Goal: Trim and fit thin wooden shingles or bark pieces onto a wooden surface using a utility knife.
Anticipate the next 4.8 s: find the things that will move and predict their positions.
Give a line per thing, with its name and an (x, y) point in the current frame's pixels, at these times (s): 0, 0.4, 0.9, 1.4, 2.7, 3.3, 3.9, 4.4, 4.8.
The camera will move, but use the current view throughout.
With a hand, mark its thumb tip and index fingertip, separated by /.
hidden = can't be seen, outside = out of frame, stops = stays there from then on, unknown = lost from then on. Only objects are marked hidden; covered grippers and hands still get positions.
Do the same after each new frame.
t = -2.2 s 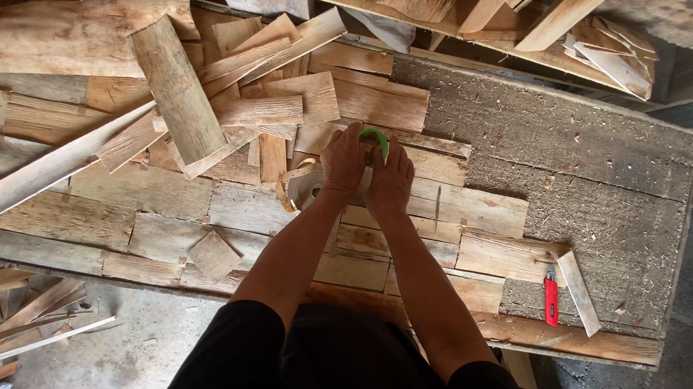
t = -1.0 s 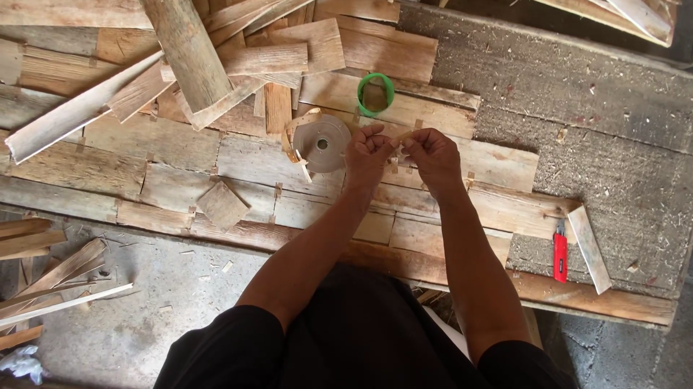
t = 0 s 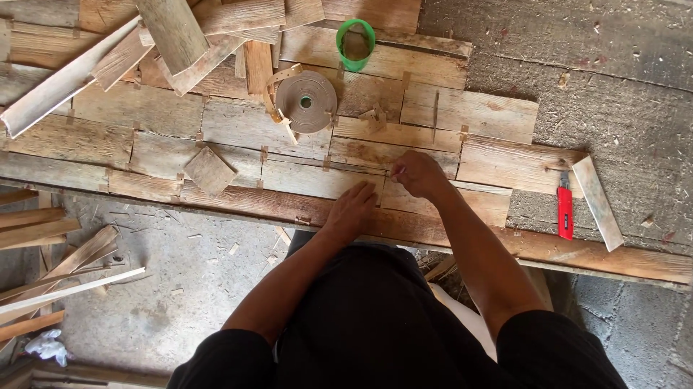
short brown paper tape strip: (388, 173) (383, 176) (378, 171) (379, 171) (376, 170) (373, 170) (375, 161) stops
left hand: (371, 207)/(374, 197) (371, 215)/(373, 200) (366, 210)/(376, 188) (364, 212)/(375, 188) (364, 209)/(377, 182) (360, 205)/(366, 169) stops
right hand: (392, 180)/(397, 179) (385, 172)/(390, 170) (381, 170)/(385, 168) (381, 169)/(383, 168) (373, 170)/(387, 156) (368, 171)/(387, 156) (375, 160)/(391, 152) (381, 155)/(392, 149) (376, 169)/(388, 151)

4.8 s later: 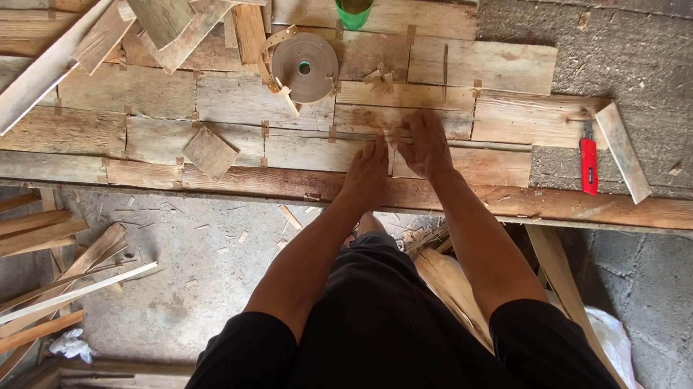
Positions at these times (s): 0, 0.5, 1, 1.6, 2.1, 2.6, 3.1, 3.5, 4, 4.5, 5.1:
short brown paper tape strip: (372, 76) (372, 76) (372, 76) (372, 76) (372, 76) (374, 83) (384, 99) (383, 82) (365, 33) (361, 22) (370, 20)
left hand: (380, 179)/(381, 142) (381, 177)/(387, 143) (384, 183)/(390, 140) (384, 179)/(391, 141) (383, 182)/(386, 146) (384, 193)/(390, 152) (383, 116)/(369, 102) (376, 84)/(377, 84) (365, 36)/(361, 39) (361, 22)/(340, 34) (360, 25)/(340, 41)
right hand: (393, 143)/(405, 122) (400, 134)/(408, 122) (392, 130)/(406, 121) (392, 129)/(408, 122) (404, 107)/(396, 85) (390, 106)/(371, 89) (390, 86)/(389, 85) (389, 77)/(385, 68) (371, 32)/(374, 32) (370, 17)/(376, 22) (377, 10)/(383, 8)

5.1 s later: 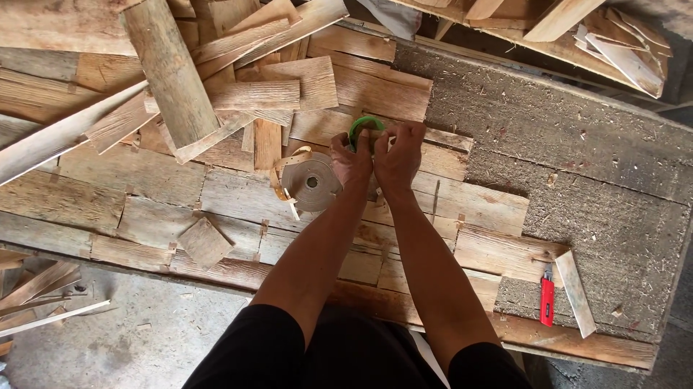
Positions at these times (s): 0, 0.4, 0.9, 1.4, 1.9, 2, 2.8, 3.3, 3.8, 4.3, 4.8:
short brown paper tape strip: (376, 135) (378, 139) (374, 143) (373, 138) (371, 135) (370, 138) (366, 139) (365, 143) (370, 144) (393, 198) (414, 206)
left hand: (366, 131)/(344, 135) (368, 138)/(361, 125) (368, 143)/(365, 135) (367, 140)/(353, 125) (363, 138)/(349, 125) (361, 139)/(345, 122) (361, 134)/(351, 122) (359, 138)/(350, 124) (360, 146)/(346, 133) (386, 199)/(372, 181) (387, 237)/(379, 224)
right hand: (383, 134)/(389, 133) (389, 139)/(389, 139) (382, 144)/(384, 142) (380, 156)/(382, 133) (386, 163)/(399, 123) (390, 165)/(387, 130) (370, 165)/(367, 133) (380, 173)/(371, 134) (384, 163)/(391, 146) (403, 193)/(402, 191) (415, 204)/(416, 203)

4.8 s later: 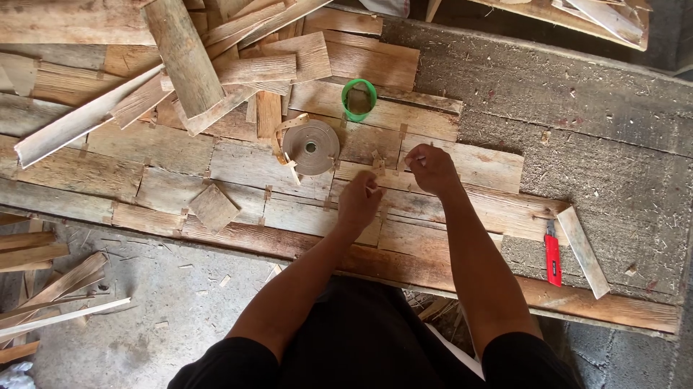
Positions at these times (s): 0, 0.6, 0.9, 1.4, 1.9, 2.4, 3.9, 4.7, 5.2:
left hand: (383, 190)/(375, 179) (385, 212)/(393, 191) (394, 217)/(396, 182) (397, 219)/(397, 179) (393, 212)/(397, 178) (395, 222)/(397, 178) (393, 229)/(394, 186) (392, 231)/(396, 192) (371, 228)/(373, 197)
right hand: (408, 160)/(409, 160) (401, 162)/(403, 163) (400, 162)/(403, 163) (401, 161)/(403, 160) (404, 160)/(407, 156) (399, 156)/(409, 158) (398, 158)/(413, 153) (400, 178)/(402, 153) (394, 184)/(377, 173)

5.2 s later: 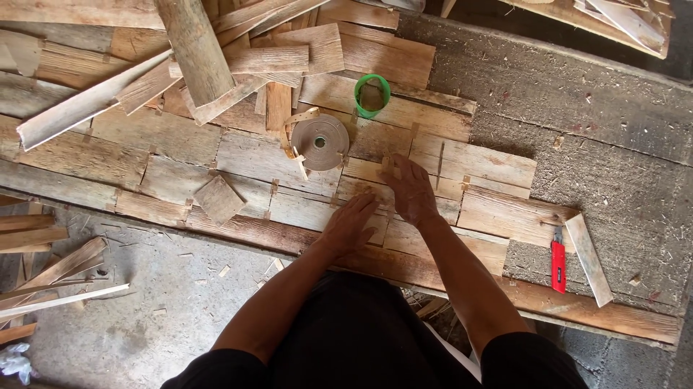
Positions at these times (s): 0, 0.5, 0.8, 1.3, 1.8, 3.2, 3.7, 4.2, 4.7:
short brown paper tape strip: (387, 164) (387, 167) (392, 163) (378, 165) (377, 144) (382, 103) stops
left hand: (374, 230)/(377, 199) (372, 177)/(370, 170) (363, 178)/(360, 173) (370, 164)/(376, 155) (373, 144)/(370, 144) (371, 96)/(349, 103) (376, 96)/(373, 90) (369, 99)/(365, 88) (371, 95)/(367, 87)
right hand: (399, 187)/(382, 175) (398, 173)/(395, 167) (403, 189)/(386, 174) (381, 172)/(382, 162) (384, 141)/(385, 134) (389, 99)/(404, 90) (385, 102)/(400, 92) (389, 105)/(396, 94) (388, 138)/(376, 102)

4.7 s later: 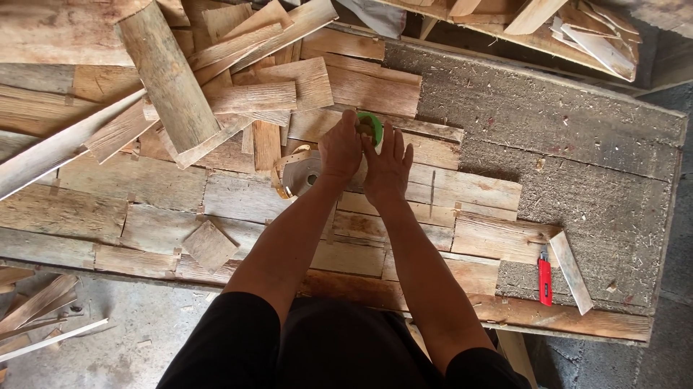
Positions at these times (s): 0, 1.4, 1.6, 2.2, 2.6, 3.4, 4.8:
short brown paper tape strip: (366, 134) (371, 201) (387, 214) (392, 299) (374, 276) stops
left hand: (358, 130)/(353, 122) (365, 200)/(348, 191) (370, 227)/(354, 216) (352, 320)/(358, 304) (354, 316)/(362, 295) (359, 320)/(371, 289) (358, 326)/(370, 293)
right hand: (377, 172)/(364, 136) (383, 195)/(382, 195) (398, 216)/(399, 215) (398, 298)/(398, 294) (377, 273)/(378, 269) (377, 267)/(379, 262) (375, 269)/(382, 268)

